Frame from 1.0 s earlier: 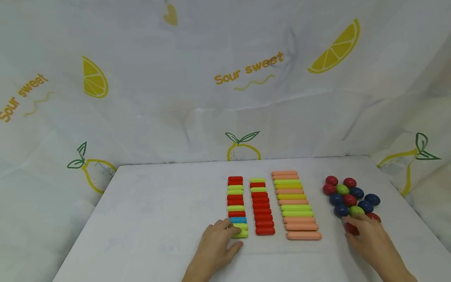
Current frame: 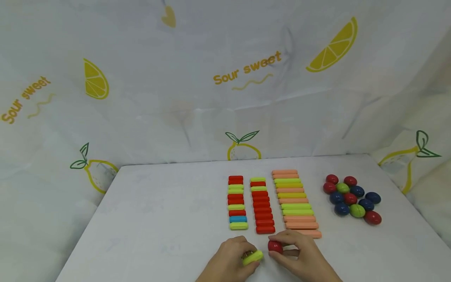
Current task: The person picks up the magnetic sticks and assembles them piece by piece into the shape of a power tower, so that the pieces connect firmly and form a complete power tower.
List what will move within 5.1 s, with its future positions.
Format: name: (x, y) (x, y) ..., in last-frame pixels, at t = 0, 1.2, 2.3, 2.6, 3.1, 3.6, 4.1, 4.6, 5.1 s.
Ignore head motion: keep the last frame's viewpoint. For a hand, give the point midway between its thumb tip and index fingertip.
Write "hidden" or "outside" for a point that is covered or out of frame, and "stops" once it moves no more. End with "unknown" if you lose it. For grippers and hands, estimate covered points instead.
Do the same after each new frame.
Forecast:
short lime-green magnetic stick: (253, 258) (244, 266) (242, 264) (245, 264) (239, 266) (232, 272) (230, 273) (240, 269) (243, 272)
red magnetic ball: (276, 247) (228, 262) (228, 268) (229, 269) hidden hidden hidden (257, 277) (261, 279)
dark blue magnetic ball: (342, 209) (341, 209) (294, 235) (264, 252) (245, 251) (225, 250) (223, 256) (224, 258) (226, 263)
short lime-green magnetic stick: (239, 226) (239, 226) (239, 226) (239, 226) (239, 226) (236, 226) (239, 234) (238, 249) (237, 257)
left hand: (265, 263) (246, 270) (248, 273) (251, 273) (252, 262) (236, 252) (236, 262) (236, 263) (239, 268)
right hand: (274, 249) (345, 215) (293, 240) (264, 257) (247, 255) (242, 234) (244, 239) (242, 256) (240, 263)

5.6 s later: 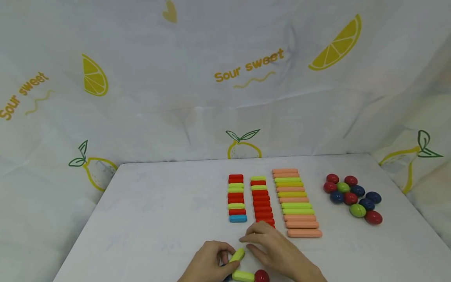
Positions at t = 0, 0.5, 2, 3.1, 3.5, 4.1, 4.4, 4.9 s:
green magnetic ball: (358, 211) (356, 210) (292, 221) (242, 244) (240, 243) stops
short light blue magnetic stick: (238, 219) (238, 219) (238, 219) (238, 219) (237, 219) (243, 225) (251, 234) (251, 251)
left hand: (245, 264) (245, 268) (244, 264) (247, 253) (244, 251) stops
right hand: (250, 248) (349, 207) (291, 224) (240, 243) (243, 224) (244, 227) (252, 237) (254, 256)

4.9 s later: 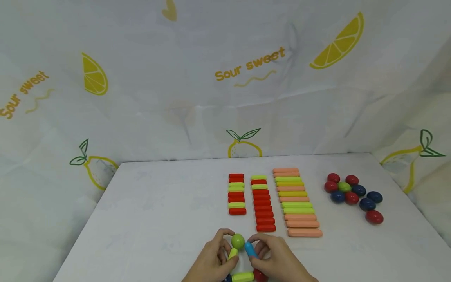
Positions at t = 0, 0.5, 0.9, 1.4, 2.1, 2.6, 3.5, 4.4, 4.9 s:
short lime-green magnetic stick: (243, 277) (243, 278) (244, 277) (240, 275) (235, 262) (235, 262) (234, 264) (234, 244) (235, 244)
red magnetic ball: (260, 275) (261, 277) (262, 275) (258, 273) (252, 257) (252, 258) (248, 254) (240, 228) (240, 229)
dark blue magnetic ball: (227, 278) (227, 278) (226, 278) (222, 277) (218, 266) (217, 267) (218, 274) (226, 262) (227, 261)
short lime-green magnetic stick: (233, 255) (233, 255) (233, 255) (230, 252) (223, 251) (223, 251) (219, 255) (218, 246) (219, 244)
green magnetic ball: (237, 241) (239, 241) (238, 242) (236, 239) (226, 230) (226, 232) (219, 234) (210, 232) (212, 229)
short light blue magnetic stick: (251, 251) (247, 255) (250, 259) (246, 256) (239, 243) (239, 245) (234, 244) (224, 230) (226, 229)
short red magnetic stick: (237, 211) (237, 211) (237, 211) (241, 221) (228, 218) (226, 223) (217, 227) (205, 226) (206, 224)
short lime-green magnetic stick: (237, 205) (237, 205) (237, 205) (237, 205) (237, 205) (237, 205) (235, 211) (236, 209) (238, 219)
left hand: (243, 248) (244, 248) (245, 248) (241, 244) (234, 233) (234, 230) (230, 232) (220, 230) (221, 228)
right hand: (254, 256) (250, 256) (244, 221) (243, 224) (230, 222) (228, 226) (239, 217) (238, 211) (239, 223)

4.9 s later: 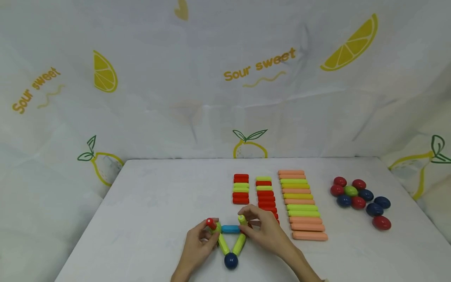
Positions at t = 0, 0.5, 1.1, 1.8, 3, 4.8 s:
short lime-green magnetic stick: (239, 244) (239, 244) (239, 245) (243, 247) (237, 226) (239, 226)
red magnetic ball: (245, 230) (247, 230) (247, 231) (249, 232) (229, 213) (231, 214)
dark blue magnetic ball: (231, 261) (230, 260) (231, 262) (237, 265) (248, 241) (250, 241)
short lime-green magnetic stick: (223, 244) (224, 244) (225, 245) (227, 249) (232, 242) (234, 242)
green magnetic ball: (216, 229) (217, 227) (217, 229) (218, 234) (216, 241) (217, 241)
short red magnetic stick: (211, 223) (212, 222) (212, 223) (213, 230) (213, 242) (214, 237)
short lime-green magnetic stick: (242, 220) (247, 223) (246, 223) (248, 224) (228, 208) (229, 208)
short red magnetic stick: (241, 201) (241, 201) (241, 202) (244, 203) (249, 232) (249, 233)
left hand: (225, 228) (226, 227) (226, 229) (229, 236) (227, 241) (228, 240)
right hand: (244, 223) (248, 226) (247, 205) (246, 204) (247, 236) (391, 223)

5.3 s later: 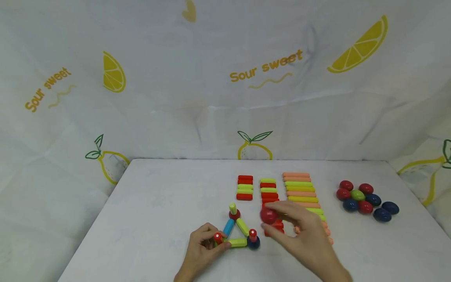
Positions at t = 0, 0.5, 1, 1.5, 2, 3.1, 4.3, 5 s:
red magnetic ball: (268, 215) (217, 233) stops
red magnetic ball: (343, 194) (343, 194) (343, 194) (344, 191) (342, 192) (233, 202) stops
red magnetic ball: (365, 207) (365, 207) (365, 207) (365, 207) (365, 207) (365, 207) (368, 207) (325, 191)
right hand: (269, 217) (216, 237) (289, 185) (346, 190) (345, 193) (233, 207) (374, 210) (326, 194)

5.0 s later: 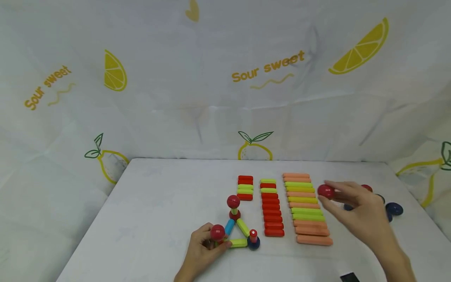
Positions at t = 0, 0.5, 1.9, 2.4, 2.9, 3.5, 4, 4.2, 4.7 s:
short lime-green magnetic stick: (243, 227) (242, 226) (234, 219) stops
red magnetic ball: (235, 215) (235, 215) (224, 210) stops
dark blue magnetic ball: (254, 243) (253, 243) (245, 232) (245, 232) (246, 231) hidden hidden hidden (249, 230)
short lime-green magnetic stick: (237, 244) (237, 243) (231, 235) (231, 235) (232, 235) hidden hidden hidden (232, 236)
short light blue magnetic stick: (230, 227) (229, 227) (221, 223) (221, 223) (222, 223) (222, 223) stops
short lime-green magnetic stick: (235, 211) (235, 211) (223, 205) stops
short red magnetic stick: (253, 235) hidden (245, 226) (245, 226) (246, 226) stops
red magnetic ball: (233, 201) (233, 201) (221, 196) stops
red magnetic ball: (326, 192) (253, 229) (244, 216) (244, 216) (244, 216) (245, 216) (248, 213) stops
long peach magnetic stick: (314, 240) (314, 240) (312, 240) (311, 244) (288, 239) (236, 239) (232, 233) (232, 231) (233, 229)
left hand: (234, 240) (234, 240) (225, 235) (225, 234) (226, 235) stops
right hand: (327, 195) (252, 233) (303, 235) (306, 248) (284, 241) (233, 243) (230, 236) (229, 234) (252, 220)

